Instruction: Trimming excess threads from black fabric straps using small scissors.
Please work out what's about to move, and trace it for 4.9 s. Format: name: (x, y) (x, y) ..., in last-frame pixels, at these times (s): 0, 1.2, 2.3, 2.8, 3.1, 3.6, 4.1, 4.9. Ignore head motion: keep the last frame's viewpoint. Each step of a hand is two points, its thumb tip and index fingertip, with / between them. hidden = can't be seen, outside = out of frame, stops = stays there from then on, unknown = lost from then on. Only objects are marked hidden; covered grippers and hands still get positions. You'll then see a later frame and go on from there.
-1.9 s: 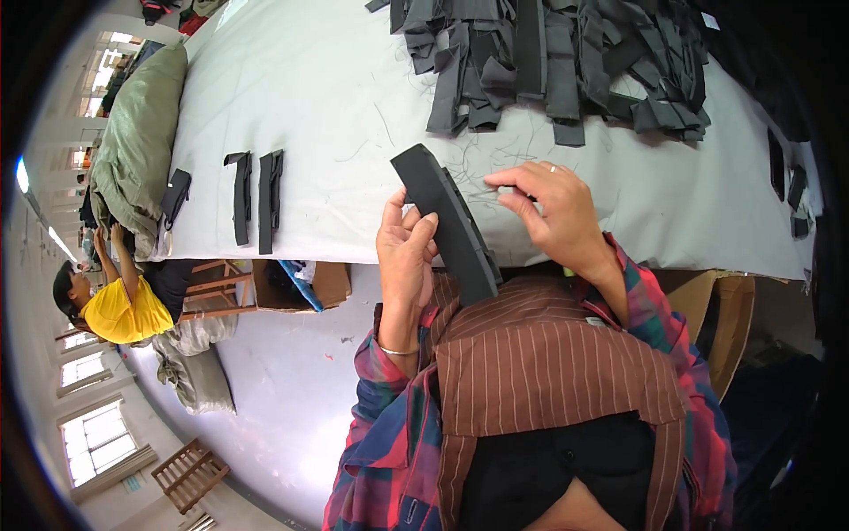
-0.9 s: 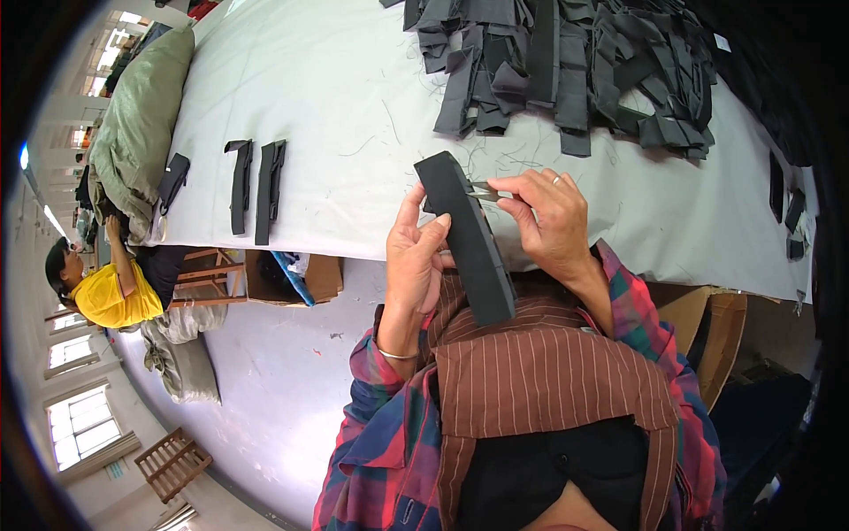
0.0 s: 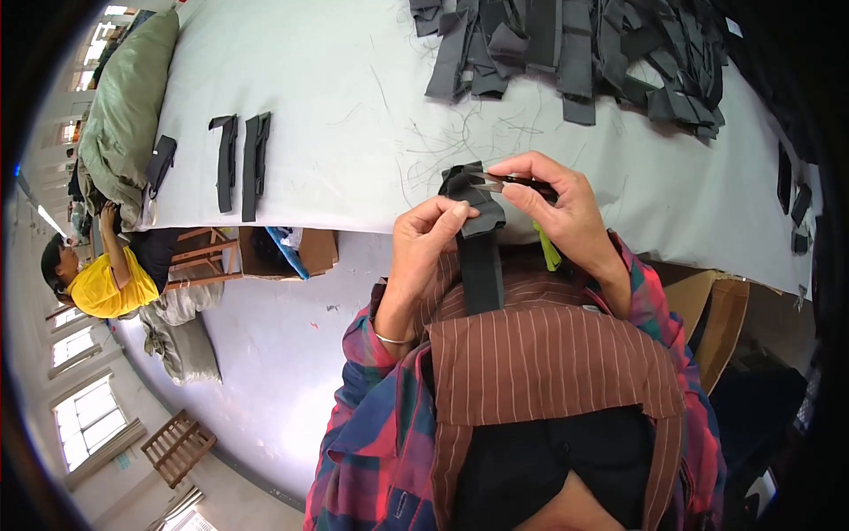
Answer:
black fabric strap: (475, 226) (481, 241) (472, 240) (470, 239) (469, 239) (469, 239) (463, 227) (478, 192)
small thread snips with neon ribbon: (511, 183) (494, 219) (525, 211) (517, 228) (518, 221) (517, 225) (525, 205) (557, 121)
left hand: (456, 207)/(472, 209) (484, 244)/(474, 198) (469, 234)/(467, 222) (478, 239)/(471, 201) (476, 239)/(473, 201) (475, 239)/(472, 201) (453, 223)/(461, 190) (469, 213)/(441, 137)
right hand: (507, 188)/(498, 173) (496, 218)/(495, 214) (523, 214)/(518, 206) (522, 229)/(519, 220) (517, 226)/(516, 216) (516, 227)/(515, 217) (515, 211)/(512, 198) (518, 140)/(524, 135)

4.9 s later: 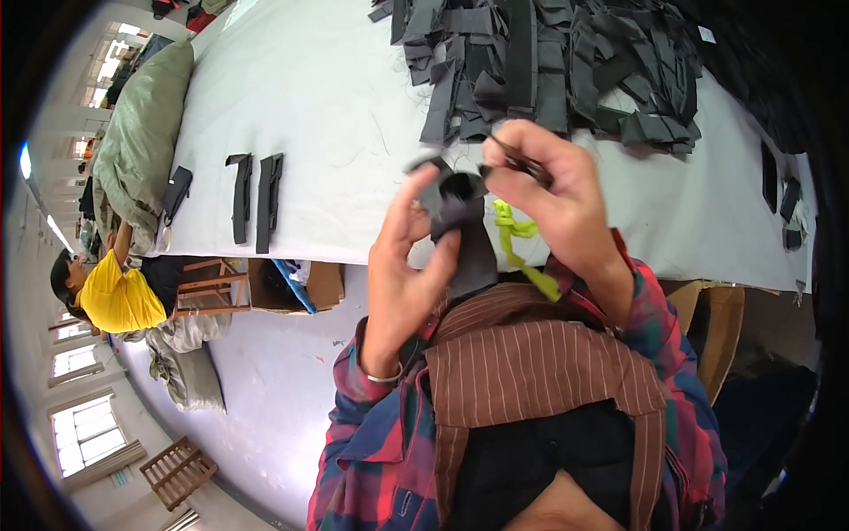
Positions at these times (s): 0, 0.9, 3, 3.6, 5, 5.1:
black fabric strap: (460, 226) (458, 236) (467, 244) (451, 253) stops
small thread snips with neon ribbon: (520, 161) (521, 190) (489, 206) (503, 205) (533, 196) (512, 218)
left hand: (457, 245)/(430, 180) (433, 202)/(446, 213) (450, 227)/(455, 247) (436, 223)/(444, 241) (427, 225)/(435, 236) (430, 225)/(437, 236)
right hand: (488, 180)/(494, 175) (502, 207)/(499, 182) (496, 210)/(490, 197) (507, 213)/(504, 195) (530, 193)/(523, 184) (508, 217)/(504, 209)

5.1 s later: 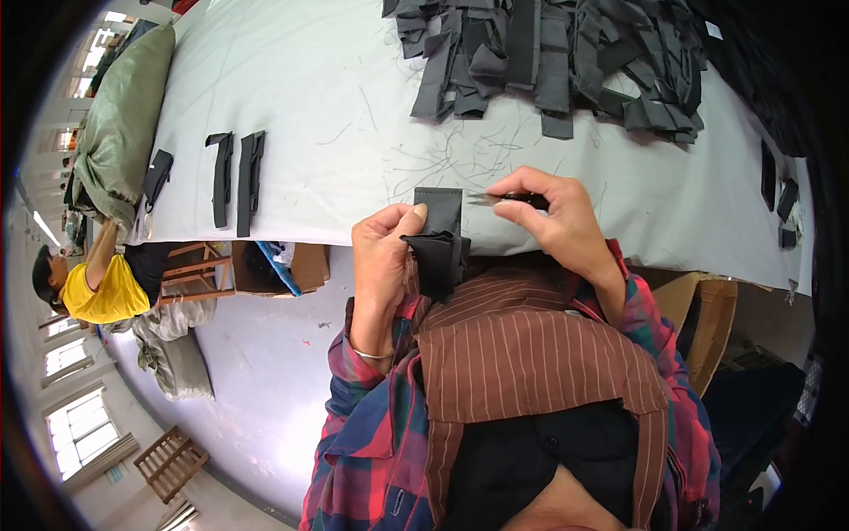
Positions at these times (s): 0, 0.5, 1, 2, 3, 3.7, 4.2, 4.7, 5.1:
black fabric strap: (438, 240) (437, 243) (437, 245) (435, 188) (438, 187) (453, 179) (437, 173) (428, 181) (443, 189)
small thread snips with neon ribbon: (509, 199) (500, 198) (490, 201) (474, 215) (473, 217) (507, 182) (503, 212) (479, 217) (475, 184)
right hand: (506, 198)/(501, 189) (491, 208)/(486, 195) (493, 209)/(490, 192) (475, 225)/(474, 206) (470, 226)/(478, 215) (500, 194)/(492, 180) (490, 226)/(485, 215) (471, 225)/(461, 205) (478, 192)/(476, 177)

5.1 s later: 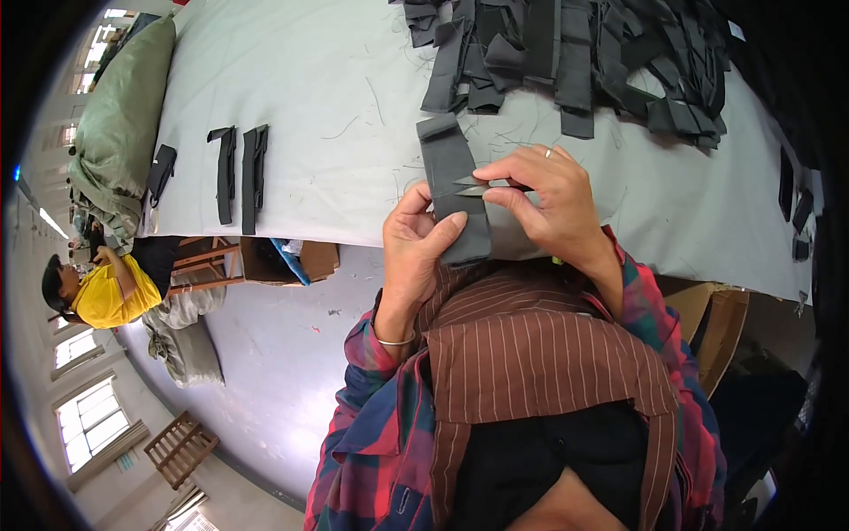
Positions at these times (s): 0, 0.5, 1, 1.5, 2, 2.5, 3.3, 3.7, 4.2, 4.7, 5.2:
black fabric strap: (455, 190) (461, 196) (452, 199) (441, 170) (472, 191) (435, 212) (451, 209) stops
small thread snips with neon ribbon: (488, 186) (484, 193) (517, 164) (530, 148) (514, 174) (522, 167) (508, 214) (502, 217) (494, 215) (488, 219) (487, 221)
left hand: (462, 216)/(454, 189) (472, 219)/(452, 178) (462, 210)/(445, 178) (463, 217)/(455, 194) (472, 200)/(447, 144) (440, 181)/(435, 162) (456, 196)/(446, 170) (462, 198)/(451, 170) stops
right hand: (491, 194)/(489, 178) (485, 201)/(488, 186) (497, 172)/(500, 157) (506, 169)/(516, 159) (483, 197)/(492, 175) (509, 179)/(508, 168) (513, 220)/(508, 205) (508, 224)/(507, 209) (501, 218)/(504, 208) (493, 224)/(494, 214) (493, 222)/(496, 215)

